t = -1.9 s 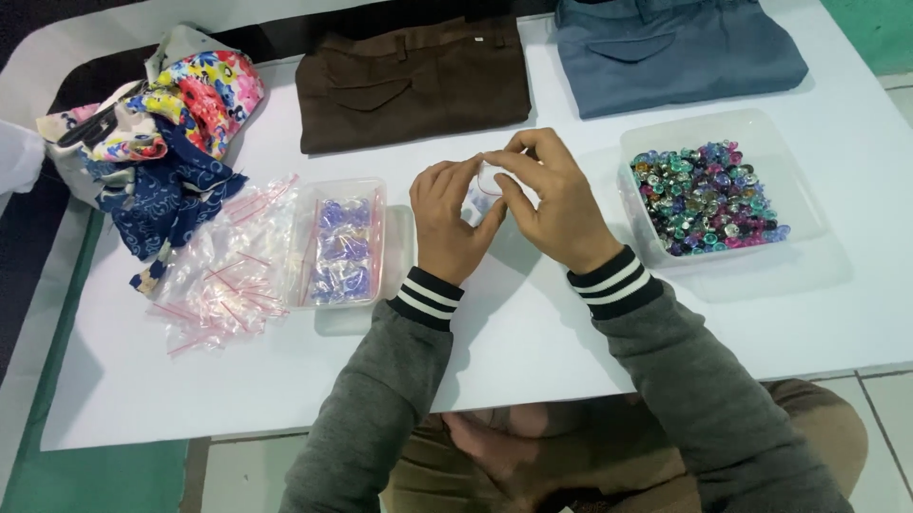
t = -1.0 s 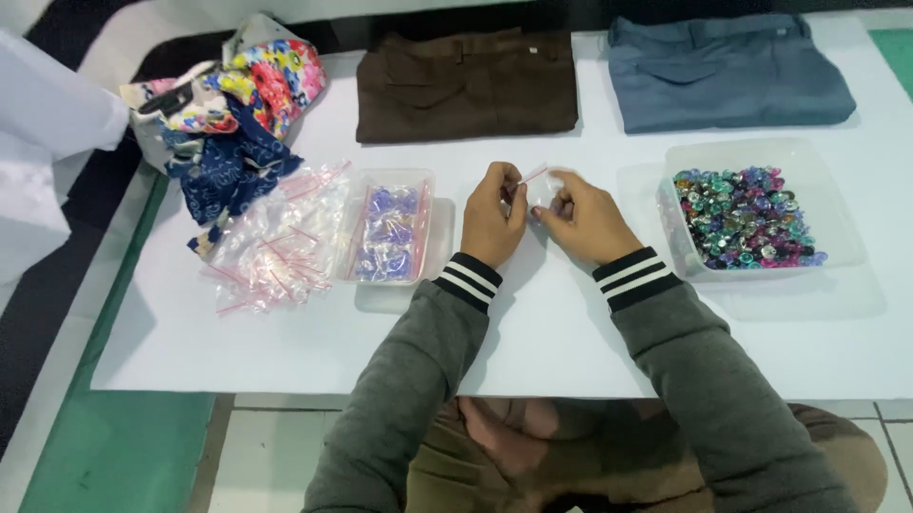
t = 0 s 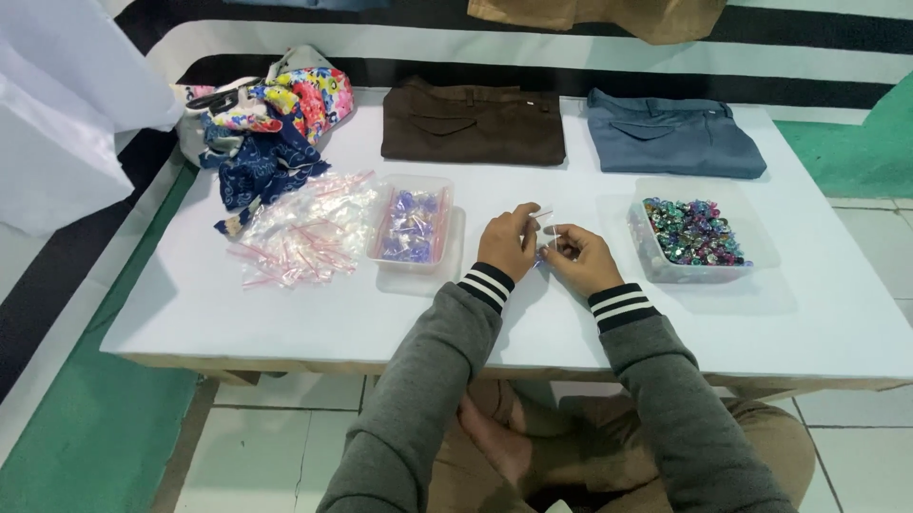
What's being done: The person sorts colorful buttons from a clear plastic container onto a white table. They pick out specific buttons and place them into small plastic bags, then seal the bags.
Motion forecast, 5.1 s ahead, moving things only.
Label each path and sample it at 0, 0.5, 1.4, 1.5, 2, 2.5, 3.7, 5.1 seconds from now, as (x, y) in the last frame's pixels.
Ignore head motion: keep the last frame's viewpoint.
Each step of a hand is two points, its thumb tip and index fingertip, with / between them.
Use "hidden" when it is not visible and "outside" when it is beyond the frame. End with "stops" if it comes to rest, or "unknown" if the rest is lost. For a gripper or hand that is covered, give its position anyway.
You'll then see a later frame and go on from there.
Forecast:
small zip bag of purple buttons: (544, 242) (553, 266) (450, 221) (427, 209) (417, 220) stops
left hand: (529, 227)/(535, 210) (535, 246)/(546, 236) (457, 220)/(453, 200) (429, 212)/(424, 194) (403, 236)/(407, 225) (510, 228)/(523, 209) (627, 232)/(621, 209) (638, 205)/(649, 201)
right hand: (544, 252)/(548, 235) (559, 261)/(583, 208) (503, 235)/(503, 202) (472, 229)/(473, 188) (421, 245)/(427, 239) (528, 187)/(529, 192) (698, 229)/(690, 218) (677, 193)/(678, 189)

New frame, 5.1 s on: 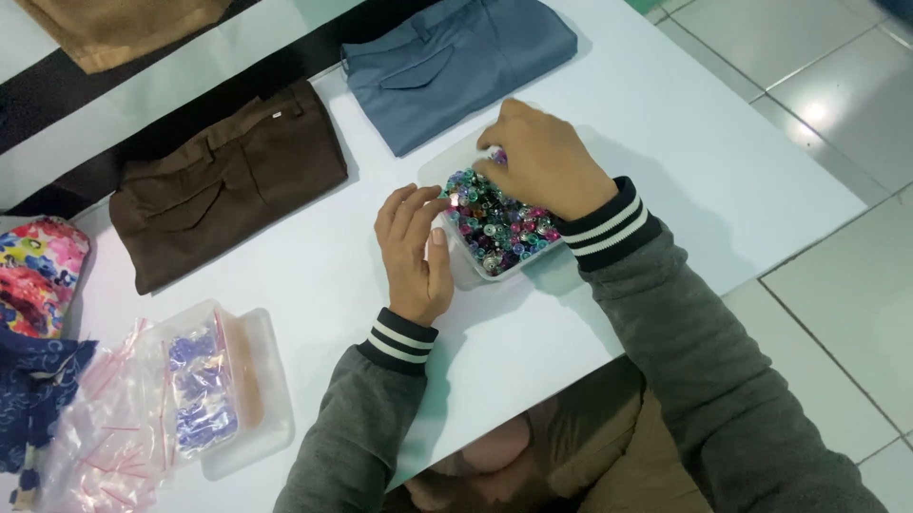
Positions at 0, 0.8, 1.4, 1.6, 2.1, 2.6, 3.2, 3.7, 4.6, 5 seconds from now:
purple button: hidden hidden (452, 161) (442, 164) (440, 176) (444, 177) hidden hidden (466, 181) (463, 178)
left hand: (436, 230)/(454, 201) (437, 214)/(445, 192) (447, 161)/(451, 142) (441, 167)/(440, 154) (442, 181)/(441, 160) (443, 181)/(443, 161) (456, 178)/(450, 151) (465, 184)/(466, 158) (469, 186)/(469, 171) (463, 184)/(466, 169)
right hand: (487, 158)/(488, 148) (483, 164)/(481, 158) (463, 161)/(455, 155) (477, 170)/(453, 151) (494, 181)/(463, 172) (489, 161)/(479, 147) (486, 150)/(474, 153) (477, 170)/(446, 133) (509, 177)/(479, 154) (487, 178)/(456, 145)

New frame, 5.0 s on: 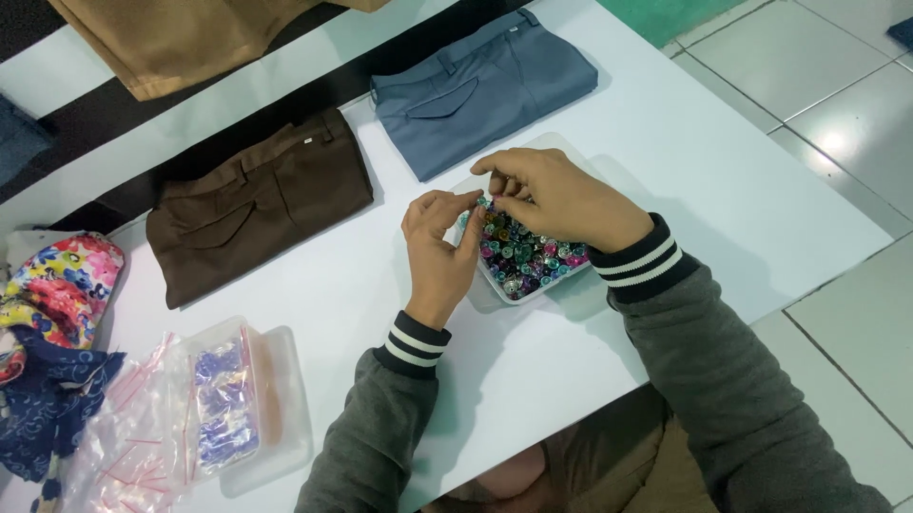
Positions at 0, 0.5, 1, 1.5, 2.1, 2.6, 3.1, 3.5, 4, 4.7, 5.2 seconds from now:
purple button: (481, 201) (471, 206) (470, 211) (472, 209) (478, 204) (480, 207) (480, 209) (481, 209) (431, 247) (392, 307) (380, 315)
purple button: hidden hidden hidden hidden hidden hidden hidden hidden (476, 210) (399, 305) (392, 310)
left hand: (481, 207)/(484, 192) (468, 211)/(484, 189) (464, 216)/(484, 200) (466, 214)/(482, 195) (482, 206)/(483, 192) (483, 209)/(481, 194) (482, 214)/(479, 197) (480, 215)/(479, 200) (433, 247)/(426, 241) (392, 317)/(388, 307) (376, 326)/(373, 311)
right hand: (504, 202)/(476, 170) (534, 211)/(527, 202) (521, 208)/(512, 196) (521, 191)/(502, 161) (486, 191)/(466, 169) (526, 224)/(520, 216) (532, 233)/(525, 222) (531, 218)/(525, 214) (469, 217)/(465, 213) (400, 318)/(379, 302) (403, 320)/(385, 305)

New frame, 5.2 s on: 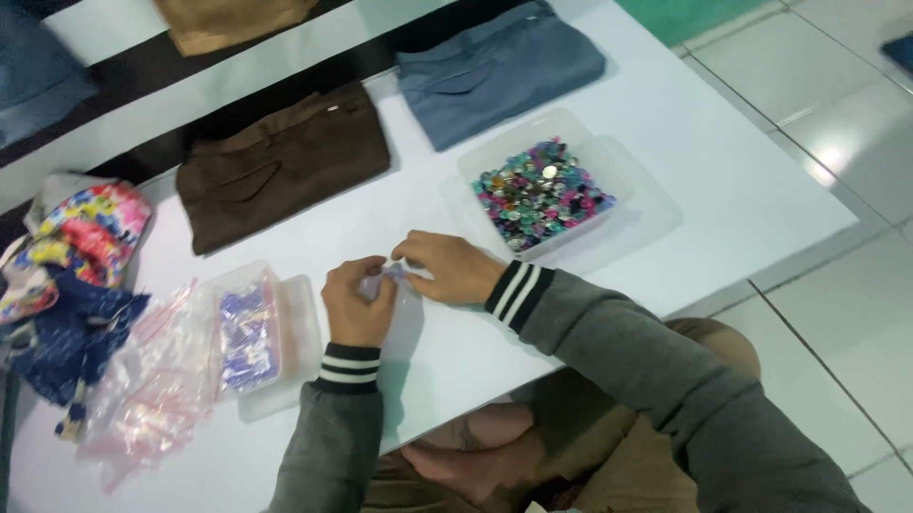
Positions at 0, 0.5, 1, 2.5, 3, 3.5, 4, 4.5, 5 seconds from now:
purple button: hidden hidden hidden (526, 154) (512, 147) (507, 146) (508, 157) stops
left hand: (384, 279)/(382, 265) (414, 275)/(411, 306) (520, 170)/(534, 162) (517, 170)/(520, 141) (511, 147)/(513, 134) (506, 154)/(507, 139) (507, 160)/(511, 149) stops
right hand: (410, 274)/(394, 259) (422, 282)/(463, 297) (566, 153)/(549, 157) (535, 154)/(532, 148) (533, 144)/(530, 151) (544, 147)/(536, 139) (549, 170)/(542, 159) (549, 156)/(541, 154) (547, 157)/(540, 149)

